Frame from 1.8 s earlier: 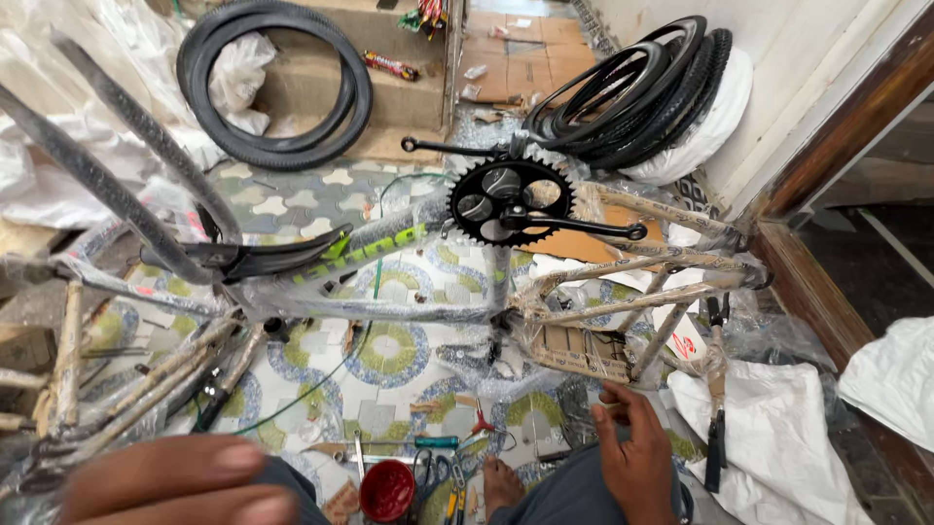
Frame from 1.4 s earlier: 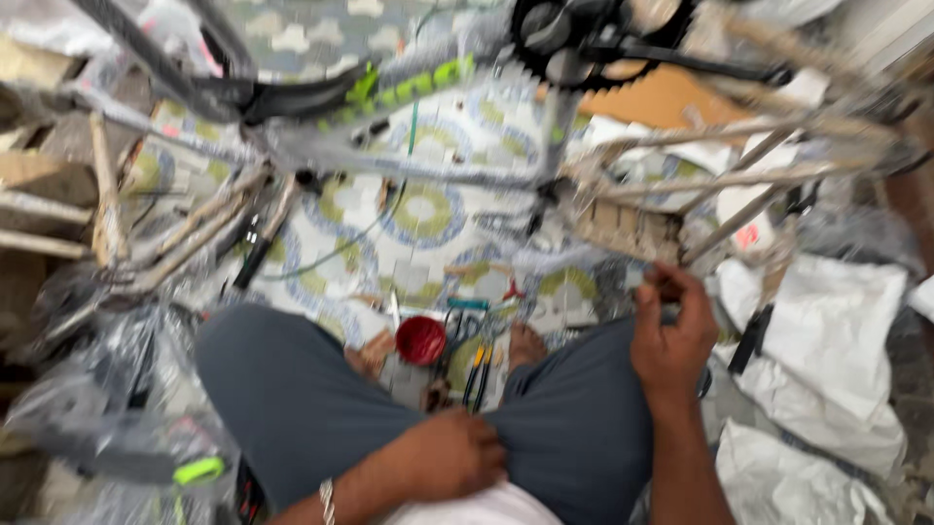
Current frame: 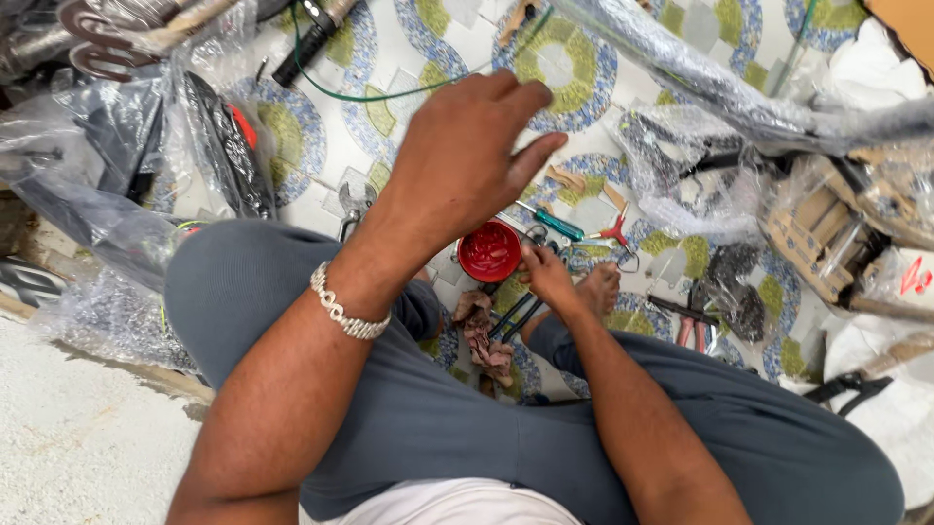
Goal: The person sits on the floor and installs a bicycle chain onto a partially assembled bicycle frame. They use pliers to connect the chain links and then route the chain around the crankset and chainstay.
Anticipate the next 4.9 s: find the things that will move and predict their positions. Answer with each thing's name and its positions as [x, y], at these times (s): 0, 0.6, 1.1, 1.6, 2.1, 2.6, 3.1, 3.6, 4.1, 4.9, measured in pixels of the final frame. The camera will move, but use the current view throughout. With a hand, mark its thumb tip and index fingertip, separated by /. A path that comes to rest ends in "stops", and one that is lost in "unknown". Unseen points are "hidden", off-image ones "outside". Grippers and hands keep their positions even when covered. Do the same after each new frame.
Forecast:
red cup of grease: [489, 251] [467, 238] [435, 187] [390, 169] stops
black bicycle chain: [741, 309] [741, 309] [741, 309] [741, 309] [741, 309] [741, 309] [741, 309] [741, 309] [742, 308] [893, 346]
small clear plastic bag: [741, 309] [741, 309] [741, 309] [741, 309] [741, 309] [741, 309] [741, 309] [741, 309] [742, 308] [886, 342]
left hand: [560, 142]/[539, 107] [478, 55]/[455, 44] [543, 137]/[530, 116] [663, 307]/[657, 260] [557, 382]/[558, 364] [587, 340]/[576, 338] [606, 239]/[585, 246] [558, 232]/[536, 228] [528, 257]/[537, 227] [680, 334]/[703, 300]
right hand: [524, 246]/[521, 248] [496, 239]/[508, 241] [433, 198]/[433, 199] outside outside [848, 79]/[812, 80] [886, 127]/[869, 107] [900, 205]/outside [736, 315]/[756, 329] [877, 358]/[900, 352]

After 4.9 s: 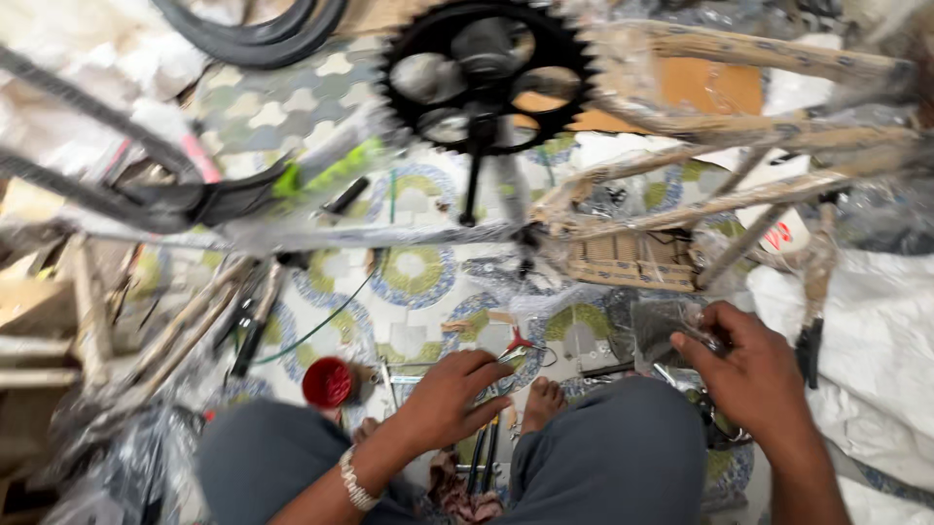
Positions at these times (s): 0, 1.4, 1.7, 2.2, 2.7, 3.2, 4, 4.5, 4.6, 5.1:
black bicycle chain: [671, 330] [434, 357] [444, 341] [451, 377] [450, 379] [444, 386] [451, 397] [450, 366] [475, 352] [628, 313]
small clear plastic bag: [665, 330] [429, 349] [440, 334] [454, 384] [448, 384] [440, 376] [441, 390] [437, 357] [438, 354] [434, 363]
left hand: [507, 404]/[509, 372] [453, 380]/[445, 372] [434, 347]/[426, 348] [437, 341]/[444, 338] [423, 333]/[428, 348] [438, 347]/[448, 347] [456, 372]/[464, 360] [418, 351]/[431, 339] [413, 351]/[427, 339] [407, 350]/[405, 336]
right hand: [678, 344]/[702, 329] [440, 384]/[448, 335] [450, 365]/[464, 328] [452, 386]/[458, 363] [461, 404]/[455, 361] [458, 401]/[470, 384] [454, 419]/[448, 386] [485, 358]/[506, 351] [506, 337]/[523, 334] [648, 297]/[664, 302]

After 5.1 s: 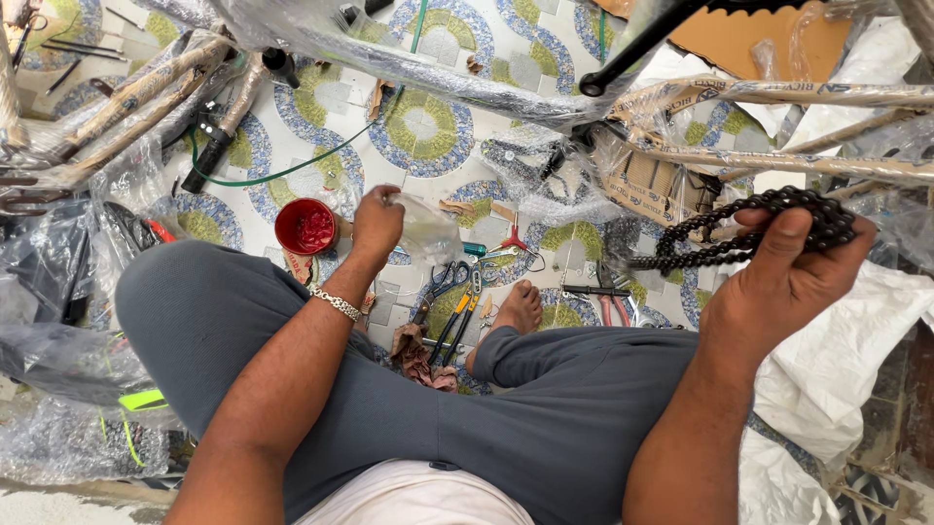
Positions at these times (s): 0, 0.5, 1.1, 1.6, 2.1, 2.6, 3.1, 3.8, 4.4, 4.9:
black bicycle chain: [766, 226] [724, 230] [702, 221] [624, 240] [598, 226] [586, 223] [499, 182] [456, 164] [458, 166] [514, 164]
small clear plastic bag: [426, 229] [448, 202] hidden hidden hidden hidden hidden hidden hidden hidden
left hand: [397, 207]/[396, 191] [429, 197]/[413, 175] [430, 97]/[358, 78] [510, 228]/[512, 187] [522, 247]/[530, 247] [507, 247]/[525, 240] [426, 99]/[436, 100] [227, 25]/[196, 17] [254, 69]/[231, 51] [283, 62]/[284, 53]
right hand: [790, 213]/[790, 223] [760, 209]/[757, 221] [730, 205]/[725, 206] [643, 223]/[637, 212] [639, 220]/[632, 209] [639, 220]/[634, 217] [558, 266]/[549, 267] [655, 232]/[639, 245] [683, 224]/[671, 243] [762, 224]/[743, 234]

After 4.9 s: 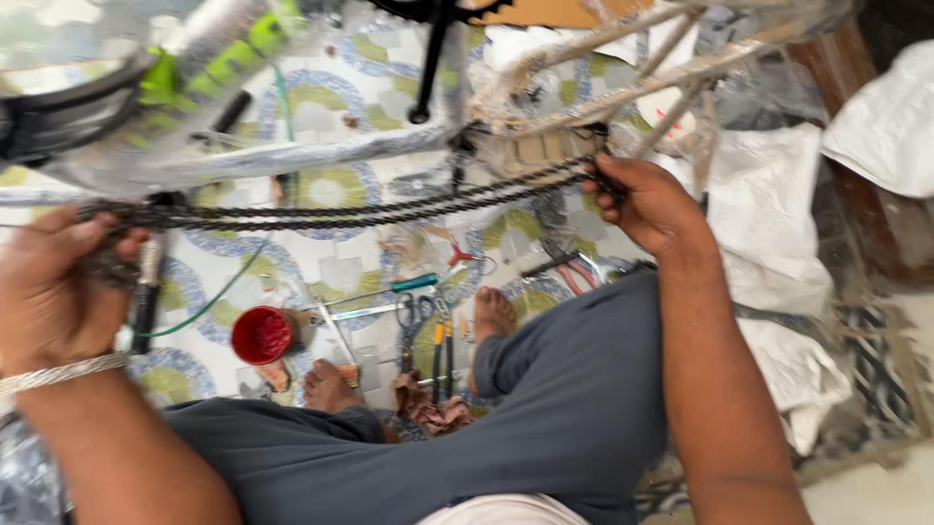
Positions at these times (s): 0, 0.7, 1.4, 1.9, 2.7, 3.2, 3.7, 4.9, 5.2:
black bicycle chain: [372, 213] [381, 223] [417, 202] [489, 264] [469, 274] [533, 295] [449, 287] [406, 296] [371, 288]
pink-handled pliers: [574, 273] [574, 273] [574, 273] [574, 273] [574, 273] [574, 273] [546, 253] [698, 193] [432, 322]
left hand: [109, 229]/[106, 221] [42, 200]/[78, 215] [48, 195]/[88, 226] [334, 238]/[323, 256] [427, 236]/[409, 255] [412, 296]/[419, 284] [381, 283]/[382, 298] [370, 255]/[383, 255] [350, 251]/[363, 249]
right hand: [607, 159]/[599, 173] [586, 144]/[586, 162] [679, 121]/[661, 146] [626, 198]/[621, 217] [447, 286]/[443, 277] [430, 288]/[428, 279] [539, 276]/[551, 252] [650, 250]/[644, 234] [471, 371]/[446, 352]

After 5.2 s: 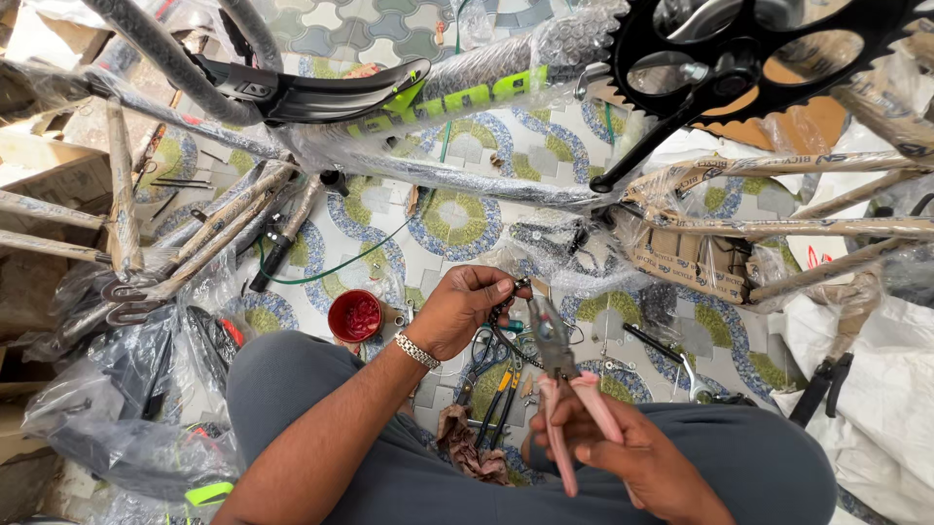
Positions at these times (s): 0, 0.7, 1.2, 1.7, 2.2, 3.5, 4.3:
black bicycle chain: [511, 324] [538, 335] [547, 340] [550, 344] [551, 344] [552, 346] [546, 340]
pink-handled pliers: [563, 379] [546, 391] [548, 392] [547, 391] [548, 391] [550, 394] [545, 401]
left hand: [507, 284]/[517, 286] [519, 303]/[525, 308] [523, 305]/[526, 311] [523, 304]/[522, 313] [524, 304]/[524, 314] [526, 308]/[526, 318] [511, 297]/[516, 310]
right hand: [582, 444]/[559, 413] [572, 455]/[543, 429] [570, 448]/[551, 428] [569, 444]/[550, 427] [574, 450]/[544, 424] [577, 442]/[566, 431] [569, 452]/[553, 434]

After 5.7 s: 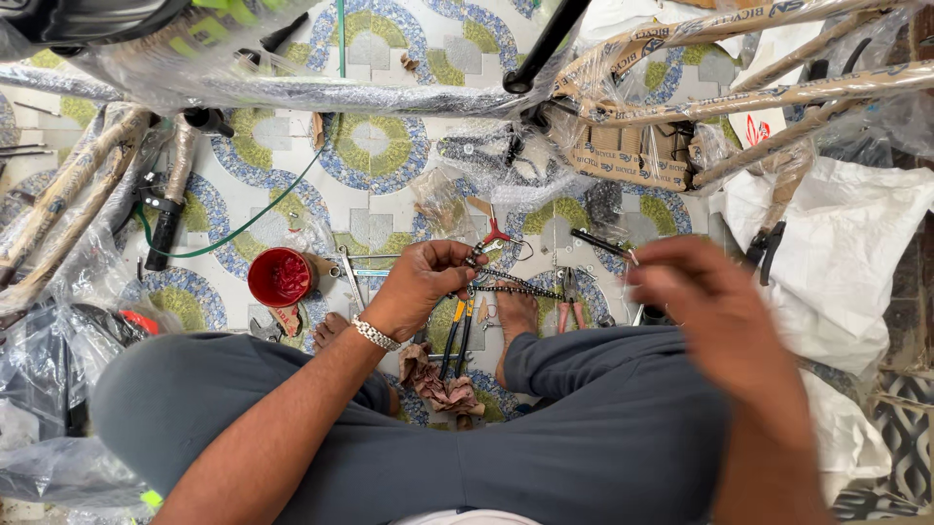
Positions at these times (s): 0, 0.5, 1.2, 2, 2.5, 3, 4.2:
black bicycle chain: [496, 277] [482, 271] [489, 268] [486, 273] [491, 272] [487, 273] [472, 292]
left hand: [469, 272]/[477, 261] [471, 275]/[479, 260] [483, 291]/[486, 271] [478, 289]/[484, 265] [481, 292]/[490, 267] [475, 292]/[486, 262] [461, 291]/[464, 277]
right hand: [657, 276]/[645, 260] [505, 271]/[503, 269] [490, 284]/[504, 267] [501, 277]/[491, 274] [501, 276]/[496, 277] [500, 277]/[494, 277] [482, 290]/[479, 271]

